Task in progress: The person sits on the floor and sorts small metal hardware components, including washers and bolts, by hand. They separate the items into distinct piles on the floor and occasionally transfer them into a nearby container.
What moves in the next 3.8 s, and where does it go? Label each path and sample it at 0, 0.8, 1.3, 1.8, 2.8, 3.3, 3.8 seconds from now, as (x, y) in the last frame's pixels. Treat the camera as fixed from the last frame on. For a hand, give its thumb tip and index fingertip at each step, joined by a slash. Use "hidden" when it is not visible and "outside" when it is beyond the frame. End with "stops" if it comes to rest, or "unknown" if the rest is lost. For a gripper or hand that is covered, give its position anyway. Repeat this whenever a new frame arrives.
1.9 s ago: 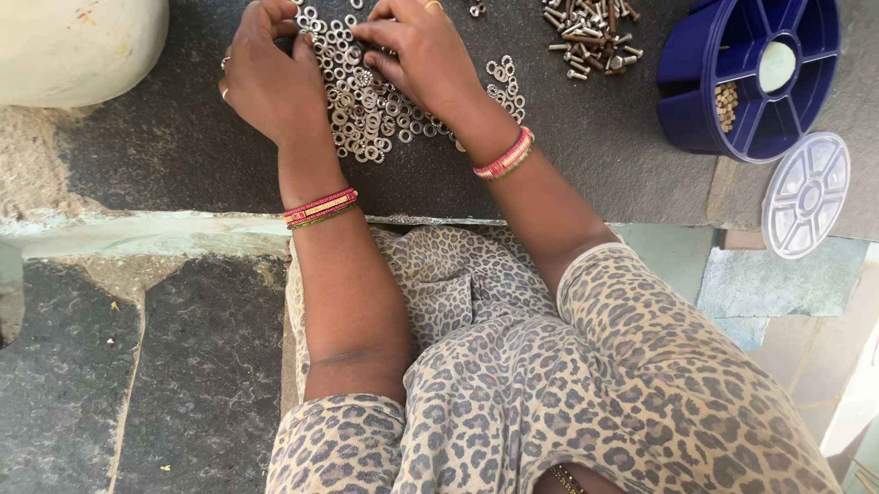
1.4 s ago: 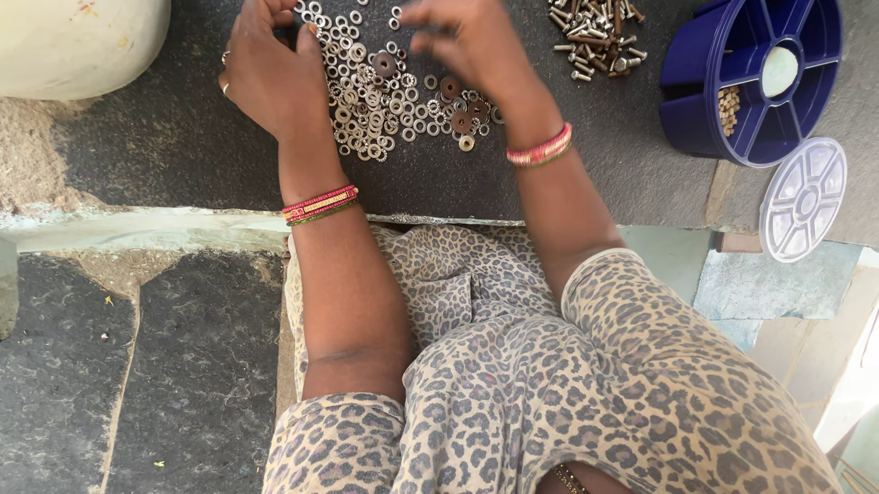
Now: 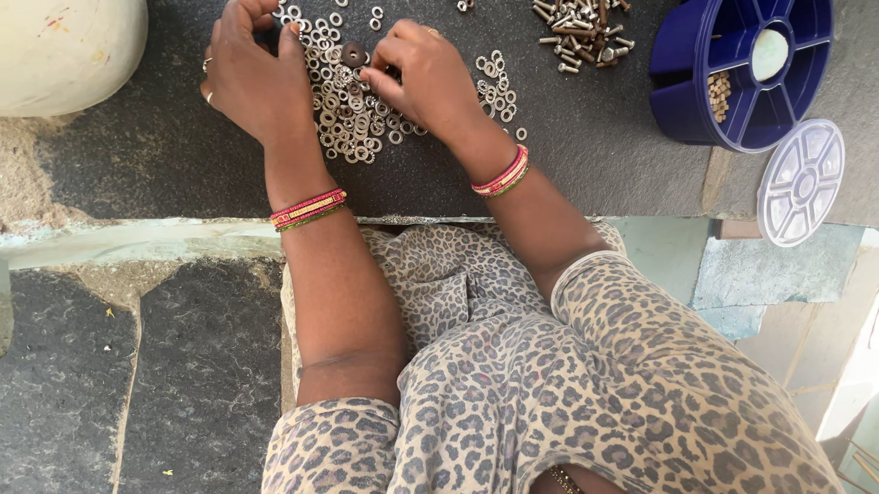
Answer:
left hand: (289, 27)/(267, 17) (300, 50)/(281, 33) (288, 43)/(267, 24) (288, 37)/(266, 17) (273, 18)/(261, 28) (253, 12)/(249, 31) (250, 12)/(245, 30)
right hand: (364, 77)/(382, 67) (393, 91)/(392, 72) (453, 43)/(442, 30) unknown

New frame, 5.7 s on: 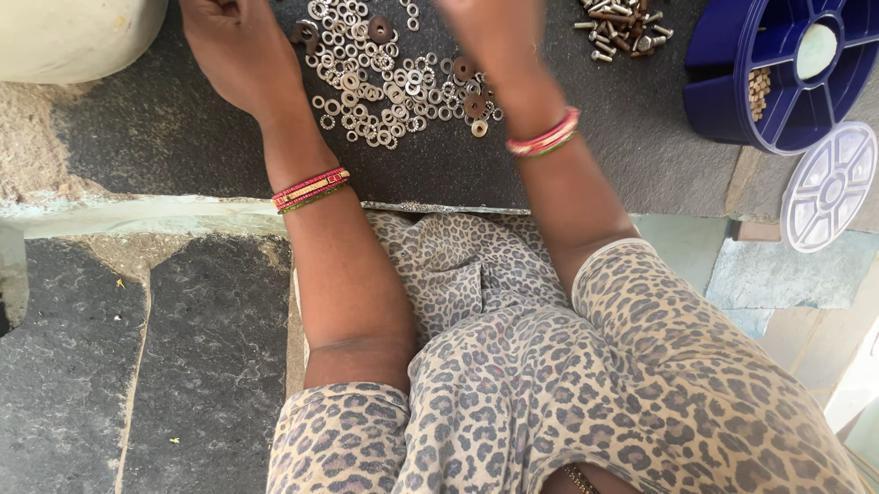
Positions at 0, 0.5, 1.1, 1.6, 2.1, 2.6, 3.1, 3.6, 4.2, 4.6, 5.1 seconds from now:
left hand: outside/(239, 9) outside outside (491, 63)/(494, 52) outside outside outside outside (655, 92)/(653, 64) (440, 106)/(431, 90) (342, 77)/(278, 52)
right hand: (418, 10)/outside (332, 62)/(342, 48) (490, 41)/(487, 27) (487, 122)/(511, 83) (441, 131)/(481, 82) (444, 129)/(485, 79) (445, 132)/(484, 81) (424, 141)/(463, 81) (445, 150)/(487, 90) (444, 123)/(491, 69) (428, 127)/(478, 63)

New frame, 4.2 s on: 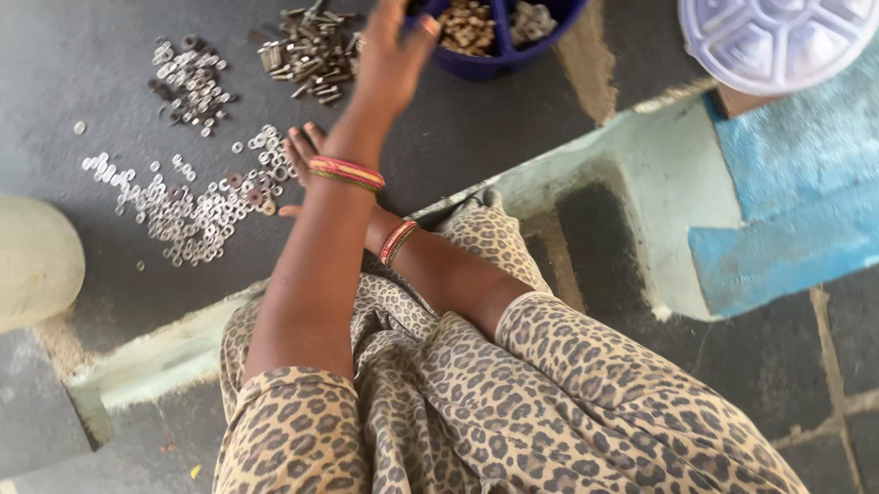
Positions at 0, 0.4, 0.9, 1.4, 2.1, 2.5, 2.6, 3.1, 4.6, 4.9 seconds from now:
pile of silver washers: (195, 215) (195, 215) (195, 215) (195, 215) (195, 215) (195, 215) (195, 215) (195, 215) (195, 215) (149, 207)
left hand: (425, 24)/outside (252, 182)/(238, 173) (187, 204)/(141, 215) (221, 174)/(194, 166) (51, 240)/(62, 235) (41, 255)/(25, 264) (55, 247)/(42, 262) (74, 230)/(58, 250) (52, 257)/(67, 203) (60, 254)/(82, 202)
right hand: (282, 213)/(288, 138) (277, 188)/(280, 118) (263, 201)/(269, 120) (257, 202)/(260, 123) (250, 197)/(251, 120) (247, 199)/(250, 121) (247, 200)/(249, 122) (244, 201)/(245, 123) (229, 222)/(220, 152) (225, 199)/(222, 126)

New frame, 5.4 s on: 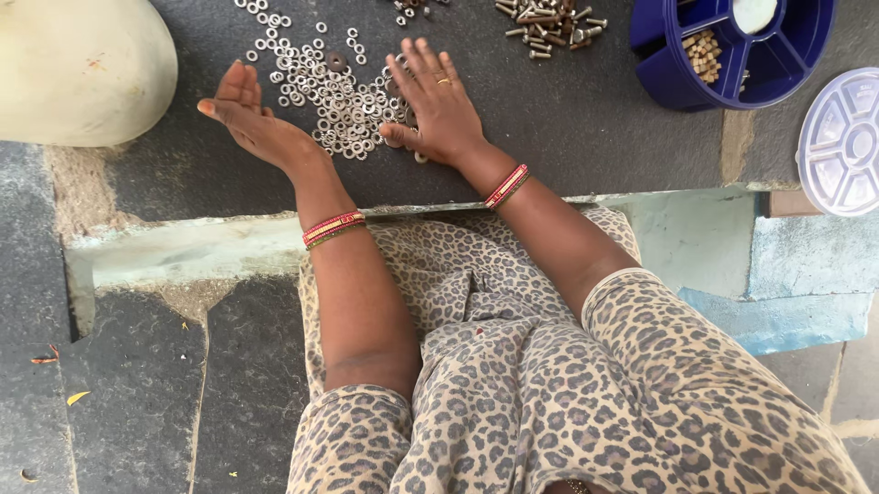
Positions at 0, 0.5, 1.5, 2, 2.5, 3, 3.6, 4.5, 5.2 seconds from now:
pile of silver washers: (343, 99) (338, 94) (311, 80) (305, 75) (267, 78) (301, 91) stops
left hand: (212, 116)/(246, 72) (196, 131)/(223, 86) (143, 141)/(166, 101) (167, 136)/(187, 96) (167, 137)/(187, 98) (177, 127)/(204, 93) (406, 127)/(400, 116) (439, 148)/(413, 116) (435, 147)/(417, 127)
right hand: (383, 136)/(393, 57) (368, 152)/(365, 58) (254, 36)/outside (356, 144)/(363, 34) (288, 90)/(261, 40) (423, 131)/(416, 82) (526, 115)/(513, 88) (482, 161)/(483, 148) (540, 119)/(544, 118)

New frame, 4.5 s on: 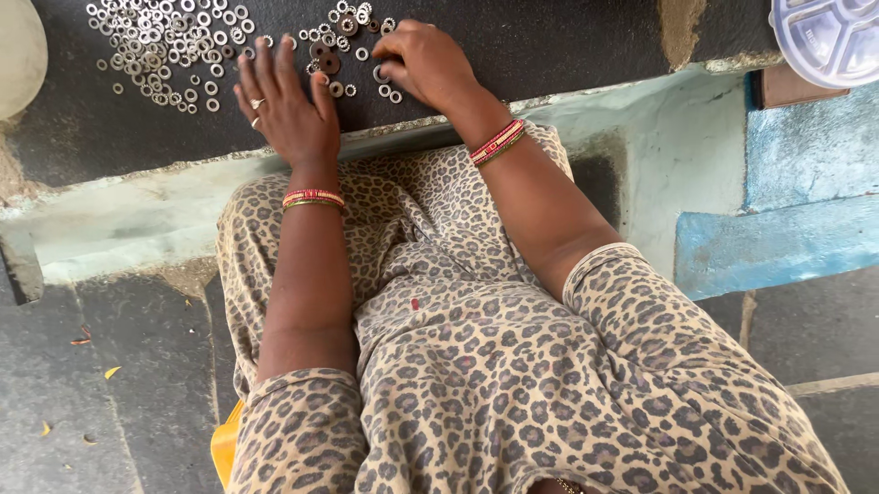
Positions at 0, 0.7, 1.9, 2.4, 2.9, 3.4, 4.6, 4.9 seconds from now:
large rusty brown washer: (349, 25) (349, 25) (349, 25) (349, 25) (366, 31) hidden hidden hidden
large rusty brown washer: (320, 52) (320, 52) (320, 52) (320, 52) (320, 52) (320, 52) (407, 61) (446, 52)
large rusty brown washer: (328, 63) (328, 63) (328, 63) (328, 63) (328, 63) (328, 63) (409, 65) (451, 62)
left hand: (324, 69)/(288, 35) (315, 68)/(289, 47) (312, 64)/(314, 59) (322, 72)/(320, 66) (324, 72)/(317, 66) (306, 68)/(311, 59) (299, 73)/(296, 71) (302, 74)/(299, 71)
right hand: (386, 76)/(382, 59) (455, 8)/(462, 6) (402, 14)/outside (385, 54)/(385, 31) (368, 59)/(371, 40) (455, 30)/(457, 17) (403, 72)/(407, 56) (451, 48)/(450, 42)

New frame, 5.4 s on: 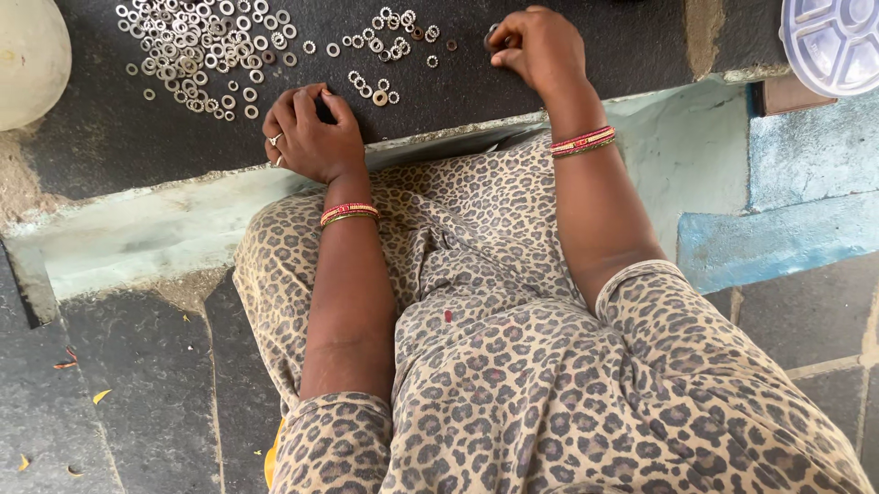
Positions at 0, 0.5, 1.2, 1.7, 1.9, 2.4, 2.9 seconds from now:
large rusty brown washer: (481, 55) (507, 31) stops
large rusty brown washer: (499, 61) (529, 33) stops
right hand: (489, 62)/(492, 43) (387, 59)/(378, 51) (392, 77)/(384, 66) (488, 68)/(478, 63) (456, 60)/(455, 51) (383, 97)/(373, 83) (375, 128)/(383, 120)

